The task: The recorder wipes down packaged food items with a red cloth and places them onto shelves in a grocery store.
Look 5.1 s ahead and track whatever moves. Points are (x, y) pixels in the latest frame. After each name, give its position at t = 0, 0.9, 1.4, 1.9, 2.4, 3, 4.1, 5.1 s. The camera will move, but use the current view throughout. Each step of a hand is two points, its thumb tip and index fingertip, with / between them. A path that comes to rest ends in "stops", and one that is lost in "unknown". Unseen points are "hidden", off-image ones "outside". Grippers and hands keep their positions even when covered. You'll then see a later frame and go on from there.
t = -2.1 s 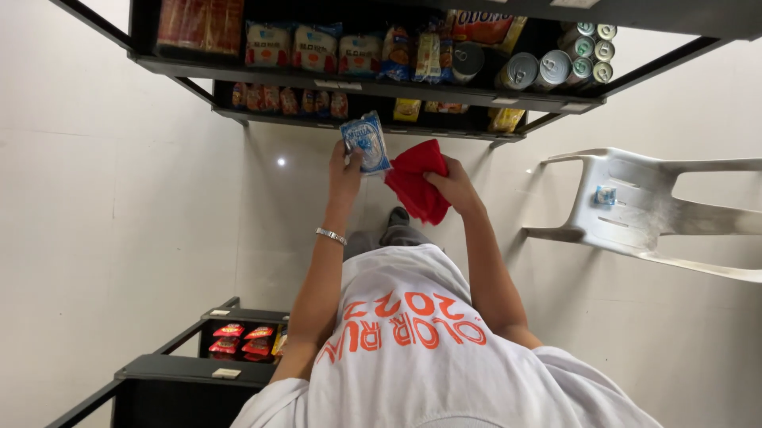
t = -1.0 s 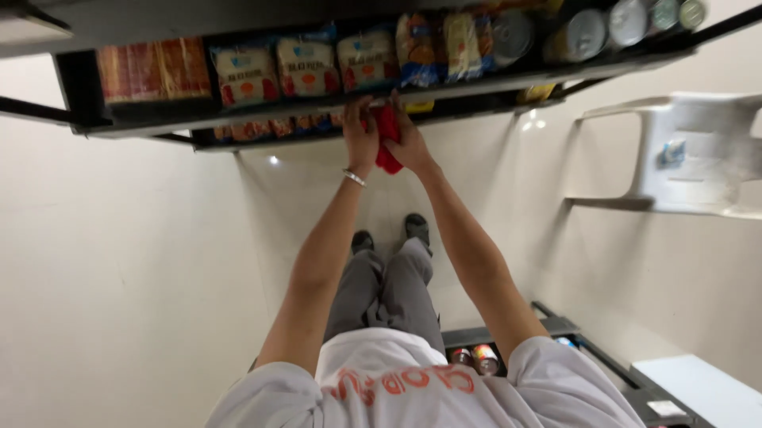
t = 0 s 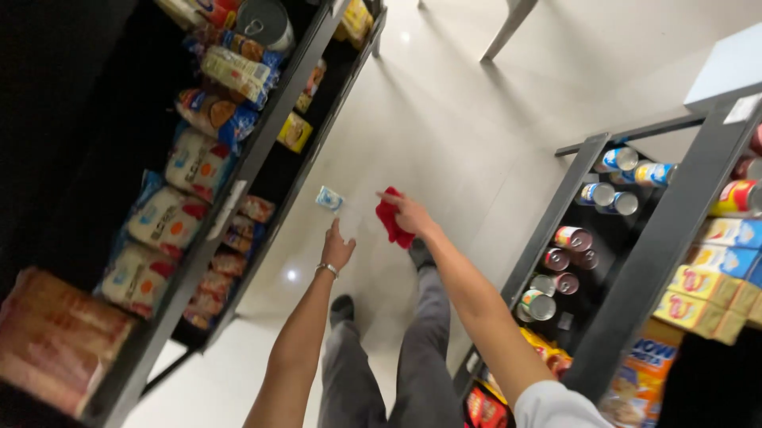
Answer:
red cloth: (393, 216) (380, 246) (385, 255) (365, 249) (296, 273) (255, 282) (540, 189) outside
blue and white food packet: (330, 199) (330, 199) (323, 230) (352, 217) (284, 241) (223, 170) (193, 184) (193, 184)
left hand: (353, 241)/(337, 219) (336, 237)/(345, 217) (341, 231)/(347, 222) (354, 242)/(355, 232) (271, 283)/(252, 275) (218, 222)/(197, 209) (527, 144)/(522, 140) outside
right hand: (400, 214)/(378, 194) (381, 244)/(372, 238) (391, 253)/(381, 244) (385, 233)/(364, 228) (280, 277)/(284, 259) (240, 271)/(240, 259) (592, 161)/(561, 142) outside

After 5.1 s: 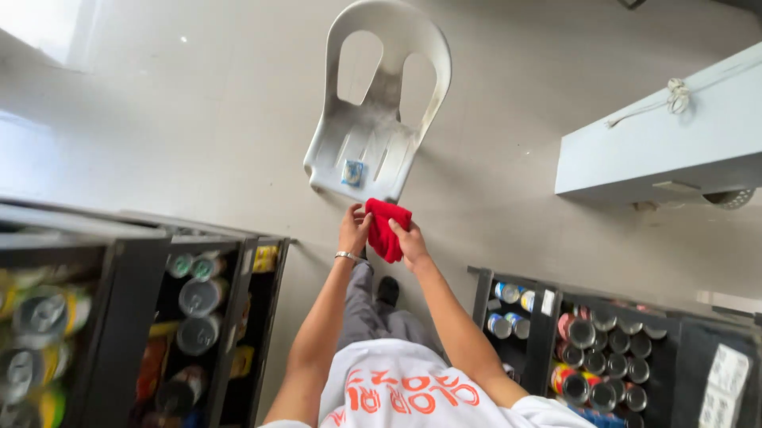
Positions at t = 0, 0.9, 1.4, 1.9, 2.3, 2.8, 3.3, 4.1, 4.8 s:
red cloth: (386, 228) (370, 173) (359, 132) (316, 85) (247, 290) outside outside outside outside
blue and white food packet: (352, 172) (354, 168) (345, 126) (327, 119) (317, 326) outside outside outside outside
left hand: (371, 214)/(361, 205) (357, 178)/(347, 169) (341, 128)/(344, 121) (331, 121)/(330, 108) (280, 296)/(270, 277) outside outside outside outside
right hand: (388, 218)/(393, 215) (363, 167)/(371, 171) (355, 136)/(363, 127) (319, 97)/(303, 88) (278, 309)/(229, 290) outside outside outside outside

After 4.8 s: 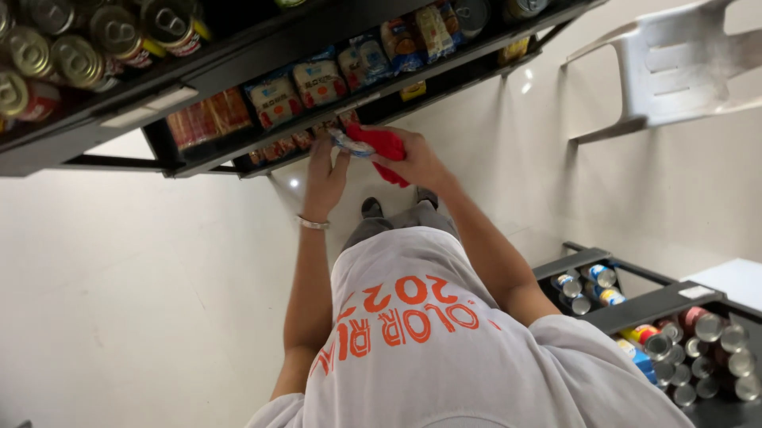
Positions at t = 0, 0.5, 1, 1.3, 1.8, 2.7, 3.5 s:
red cloth: (383, 151) (409, 108) (408, 99) (432, 129) (428, 109) outside outside
blue and white food packet: (349, 144) (382, 109) (344, 78) (355, 84) (360, 65) stops
left hand: (345, 149)/(339, 126) (376, 114)/(374, 98) (331, 68)/(329, 81) (348, 76)/(344, 85) (417, 92)/(404, 70) outside (484, 31)/outside
right hand: (371, 162)/(371, 131) (394, 105)/(396, 92) (402, 91)/(405, 86) (429, 119)/(432, 116) (443, 100)/(445, 89) outside (496, 17)/outside

